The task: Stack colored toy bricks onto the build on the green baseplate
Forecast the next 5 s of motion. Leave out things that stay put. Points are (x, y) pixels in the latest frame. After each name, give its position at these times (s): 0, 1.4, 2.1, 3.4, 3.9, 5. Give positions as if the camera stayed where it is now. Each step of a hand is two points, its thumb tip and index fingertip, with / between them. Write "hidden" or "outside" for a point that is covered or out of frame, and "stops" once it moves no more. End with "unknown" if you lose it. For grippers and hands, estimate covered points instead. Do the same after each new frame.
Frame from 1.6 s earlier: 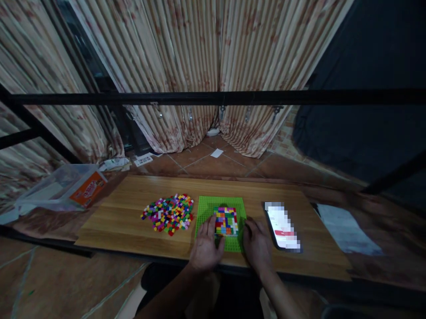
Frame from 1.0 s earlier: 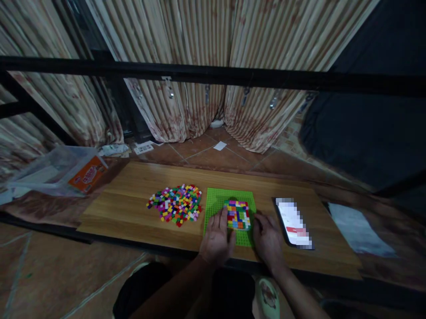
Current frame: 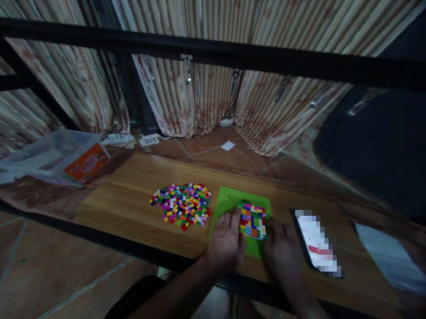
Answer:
light purple toy brick: hidden (220, 203) (245, 212) (285, 206) (277, 208) (262, 210)
light purple toy brick: hidden (218, 198) hidden (230, 200) stops
left hand: (241, 237)/(241, 211) (215, 204)/(215, 203) (244, 214)/(244, 212) (233, 198)/(228, 195) (234, 200)/(230, 196) (234, 201)/(230, 198)
right hand: (269, 232)/(266, 224) (265, 213)/(260, 206) (246, 216)/(242, 208) (282, 207)/(287, 205) (273, 209)/(279, 204) (263, 212)/(262, 208)

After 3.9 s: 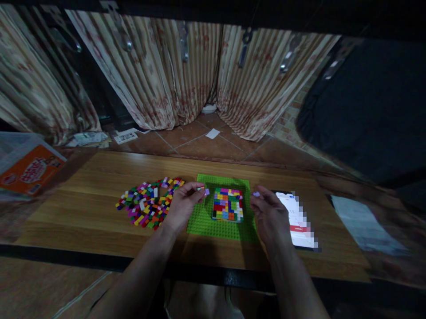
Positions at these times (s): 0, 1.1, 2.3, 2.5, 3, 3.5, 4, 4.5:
light purple toy brick: (256, 194) (240, 198) (238, 198) hidden hidden hidden hidden hidden
light purple toy brick: (207, 191) (208, 192) (210, 193) (213, 192) (222, 196) (223, 197) (225, 196) (233, 194)
orange toy brick: hidden (205, 191) (206, 191) (209, 191) (218, 195) (220, 195) (221, 195) (217, 194)
green toy brick: hidden hidden hidden (205, 191) (214, 195) (215, 196) (216, 196) (212, 194)
left hand: (208, 192)/(205, 188) (209, 193)/(206, 189) (211, 194)/(209, 189) (213, 194)/(211, 188) (220, 201)/(220, 191) (220, 201)/(220, 192) (221, 201)/(222, 194) (217, 198)/(218, 191)
right hand: (251, 196)/(259, 189) (240, 200)/(241, 196) (238, 199)/(241, 197) (242, 196)/(245, 194) (225, 203)/(220, 191) (226, 202)/(219, 194) (226, 200)/(221, 194) (234, 197)/(229, 191)

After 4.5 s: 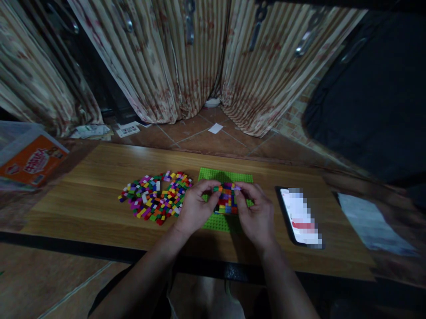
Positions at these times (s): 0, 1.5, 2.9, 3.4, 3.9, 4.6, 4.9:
orange toy brick: (220, 189) (219, 189) hidden (226, 191) (225, 189) (252, 182) (239, 187)
left hand: (220, 193)/(222, 186) (219, 192)/(221, 186) (219, 192)/(222, 184) (222, 195)/(225, 188) (220, 192)/(224, 188) (212, 187)/(214, 182) (213, 187)/(215, 182)
right hand: (238, 191)/(233, 186) (242, 198)/(244, 194) (243, 189)/(244, 184) (229, 194)/(222, 188) (225, 193)/(221, 190) (251, 184)/(252, 180) (239, 189)/(238, 186)

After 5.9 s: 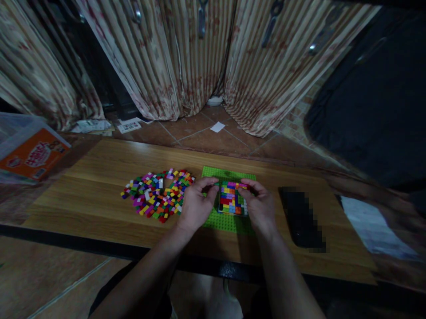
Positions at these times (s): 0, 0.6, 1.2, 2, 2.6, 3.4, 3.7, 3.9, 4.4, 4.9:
green toy brick: hidden hidden hidden (226, 186) (243, 182) (242, 189) (242, 189) (244, 189) hidden hidden
left hand: (217, 187)/(220, 181) (221, 188)/(225, 183) (226, 192)/(230, 188) (225, 193)/(230, 193) (225, 192)/(228, 192) (222, 190)/(225, 190) (222, 189)/(225, 190) (222, 189)/(224, 189) (222, 190)/(224, 188) (221, 186)/(223, 182)
right hand: (238, 186)/(240, 182) (242, 186)/(249, 177) (228, 191)/(226, 184) (230, 191)/(223, 184) (245, 186)/(243, 182) (241, 191)/(242, 188) (242, 191)/(243, 188) (243, 191)/(244, 187) (244, 190)/(243, 186) (233, 191)/(227, 184)

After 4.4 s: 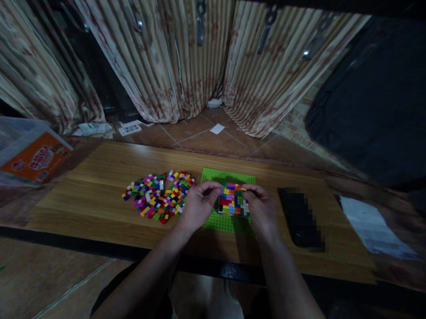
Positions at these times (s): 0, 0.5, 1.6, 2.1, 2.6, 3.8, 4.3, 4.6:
green toy brick: hidden (221, 187) (226, 192) (227, 194) (247, 189) (238, 191) hidden hidden
magenta toy brick: hidden (219, 192) (223, 197) (224, 200) (217, 190) (217, 192) (220, 191) (226, 189)
left hand: (221, 191)/(223, 189) (221, 188)/(222, 184) (227, 190)/(224, 182) (228, 194)/(226, 183) (219, 186)/(215, 180) (220, 187)/(216, 182) (222, 187)/(218, 180) (227, 192)/(224, 181)
right hand: (243, 191)/(242, 188) (233, 192)/(227, 185) (228, 194)/(224, 189) (229, 194)/(222, 191) (249, 190)/(246, 188) (238, 191)/(240, 188) (224, 196)/(223, 188) (230, 193)/(224, 189)

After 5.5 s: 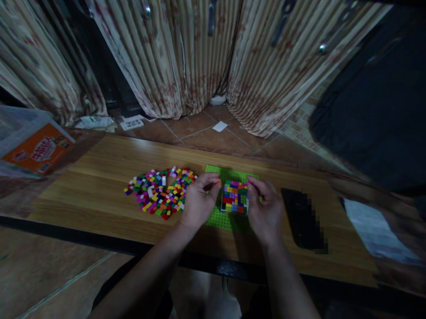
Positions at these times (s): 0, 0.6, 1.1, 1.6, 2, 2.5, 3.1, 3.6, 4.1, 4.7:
magenta toy brick: (248, 183) (240, 189) (240, 188) (241, 187) hidden hidden hidden hidden hidden hidden
orange toy brick: (219, 183) (219, 183) (219, 183) (222, 185) (226, 187) (230, 187) (230, 186) (232, 187) (232, 187) (244, 187)
left hand: (222, 185)/(221, 179) (222, 186)/(223, 180) (222, 187)/(223, 181) (225, 188)/(227, 183) (227, 189)/(229, 182) (230, 191)/(236, 184) (228, 190)/(232, 179) (230, 191)/(231, 179) (231, 194)/(235, 180) (228, 188)/(230, 180)
right hand: (251, 186)/(245, 180) (241, 191)/(238, 188) (241, 188)/(241, 188) (242, 189)/(241, 186) (243, 189)/(237, 185) (235, 192)/(230, 188) (234, 191)/(228, 187) (235, 191)/(228, 187) (236, 190)/(231, 187) (248, 188)/(244, 185)

